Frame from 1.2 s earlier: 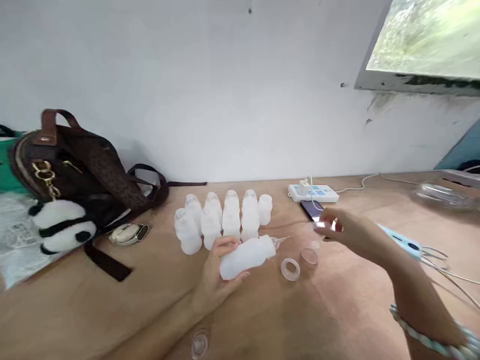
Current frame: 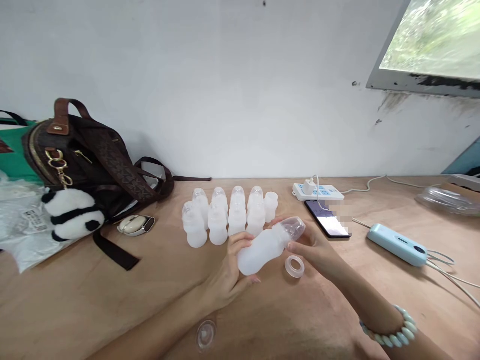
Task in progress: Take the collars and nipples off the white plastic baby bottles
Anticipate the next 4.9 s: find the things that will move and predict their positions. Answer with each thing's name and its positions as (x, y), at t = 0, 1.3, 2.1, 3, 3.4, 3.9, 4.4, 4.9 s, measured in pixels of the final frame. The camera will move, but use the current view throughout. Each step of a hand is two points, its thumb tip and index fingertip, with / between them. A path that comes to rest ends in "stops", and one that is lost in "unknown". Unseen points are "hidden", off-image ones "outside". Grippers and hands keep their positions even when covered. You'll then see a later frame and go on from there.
white plastic baby bottle: (263, 251) (276, 220) stops
clear dome bottle cap: (294, 228) (281, 203) stops
white plastic baby bottle: (271, 206) (271, 206) (271, 206) (271, 206) (270, 201) (282, 212) (235, 250) (236, 257)
translucent screw collar: (295, 266) (296, 265) (267, 272) (268, 272) (268, 271) (268, 271) (267, 263) (265, 256)
clear silicone nipple: (206, 333) (207, 336) (266, 270) (268, 270) (269, 268) (269, 268) (270, 261) (273, 259)
left hand: (257, 277)/(252, 243) outside/(217, 325) (276, 303)/(272, 250) (272, 288)/(274, 271) (273, 293)/(273, 250) (260, 293)/(230, 230) (229, 253)/(230, 243) (230, 245)/(234, 250)
right hand: (283, 242)/(276, 223) (295, 264)/(291, 263) (267, 277)/(260, 258) (269, 257)/(275, 270) (287, 203)/(277, 199) (298, 213)/(300, 219) (263, 272)/(263, 263) (274, 258)/(262, 255)

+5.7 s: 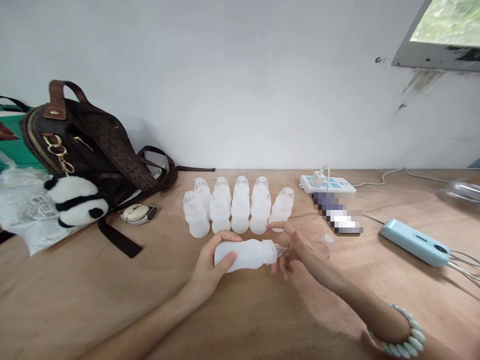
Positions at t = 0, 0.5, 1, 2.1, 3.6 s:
white plastic baby bottle: (242, 255) (245, 260) (256, 287) (243, 267) (287, 244)
translucent screw collar: (269, 252) (271, 257) (281, 276) (270, 255) (293, 234)
clear dome bottle cap: (322, 248) (322, 248) (322, 248) (286, 252) (298, 226)
left hand: (237, 250)/(239, 245) (238, 245)/(243, 254) (242, 300)/(253, 317) (241, 278)/(241, 263) (259, 297)/(273, 258)
right hand: (290, 226)/(267, 233) (271, 264)/(264, 254) (265, 256)/(278, 277) (280, 242)/(276, 245) (281, 237)/(288, 229)

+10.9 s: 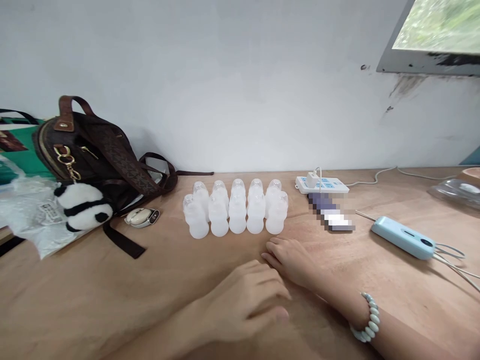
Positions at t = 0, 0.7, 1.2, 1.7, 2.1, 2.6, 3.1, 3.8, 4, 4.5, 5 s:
clear dome bottle cap: (189, 202) (189, 202) (189, 202) (189, 202) (189, 202) (189, 202) (189, 202) (189, 202) (189, 202) (189, 203) (185, 217)
translucent screw collar: (191, 209) (191, 209) (191, 209) (191, 209) (191, 209) (191, 209) (191, 209) (191, 209) (191, 209) (191, 210) (187, 221)
left hand: (284, 310)/(287, 308) (258, 277)/(254, 282) (258, 277)/(255, 282) (258, 277)/(255, 282) (258, 277)/(254, 282) (258, 277)/(254, 282) (258, 278)/(254, 282) (257, 277)/(255, 282) (257, 273)/(256, 279) (207, 218)/(181, 200) (205, 227)/(182, 211)

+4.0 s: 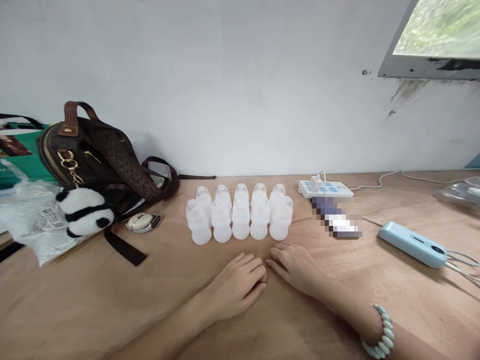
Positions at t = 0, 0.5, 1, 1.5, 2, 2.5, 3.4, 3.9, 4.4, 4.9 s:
white plastic baby bottle: (199, 225) (200, 225) (195, 233) (247, 274) (240, 281) (244, 261) (249, 269) (250, 278) (192, 241) (198, 230)
clear dome bottle cap: (193, 207) (193, 208) (189, 222) (275, 263) (316, 224) (300, 240) stops
translucent screw collar: (195, 214) (195, 215) (190, 226) (266, 266) (260, 265) (259, 249) (265, 262) (267, 271) (272, 263) (265, 269)
clear silicone nipple: hidden hidden hidden hidden (273, 257) (266, 242) (275, 258) (278, 269) stops
left hand: (262, 281)/(262, 288) (211, 223)/(185, 204) (209, 233)/(187, 216) (253, 284)/(261, 257) (257, 297)/(261, 277) (258, 276)/(254, 247) (261, 284)/(259, 254) (260, 291)/(260, 262) (200, 240)/(201, 229) (202, 235)/(183, 218)
right hand: (270, 258)/(278, 269) (270, 259)/(279, 269) (271, 260)/(279, 270) (270, 254)/(269, 261) (300, 231)/(300, 223) (297, 232)/(300, 230) (264, 281)/(261, 239) (263, 282)/(261, 269) (280, 263)/(265, 261) (268, 274)/(263, 265)

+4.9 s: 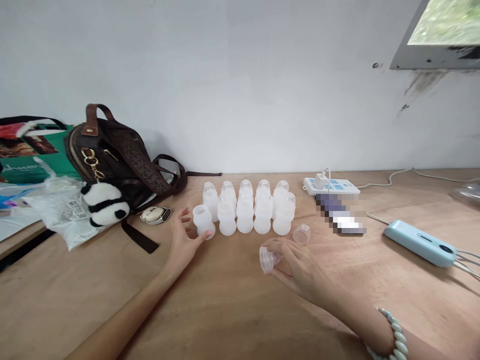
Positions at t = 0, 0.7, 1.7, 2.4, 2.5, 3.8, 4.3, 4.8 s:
translucent screw collar: (266, 259) (263, 257) (261, 263) (263, 272) (265, 271) (284, 260) (280, 259) hidden
clear silicone nipple: (276, 258) (268, 258) (268, 264) (273, 273) (272, 271) (244, 275) (244, 275) hidden
white plastic baby bottle: (211, 201) (211, 201) (211, 201) (211, 201) (211, 201) (211, 201) (191, 177) (262, 258)
clear dome bottle cap: (209, 188) (209, 188) (209, 188) (209, 188) (209, 188) (209, 188) (189, 158) (295, 255)
left hand: (208, 227)/(190, 211) (266, 253)/(268, 255) (272, 265)/(274, 262) (267, 262)/(267, 265) (268, 263)/(265, 267) (205, 204)/(200, 188) (201, 170)/(196, 157) (269, 267)/(270, 251)
right hand: (268, 264)/(264, 255) (269, 266)/(262, 255) (264, 271)/(264, 269) (259, 287)/(259, 262) (258, 290)/(260, 269) (286, 262)/(285, 259) (284, 239)/(286, 244) (279, 254)/(281, 250)

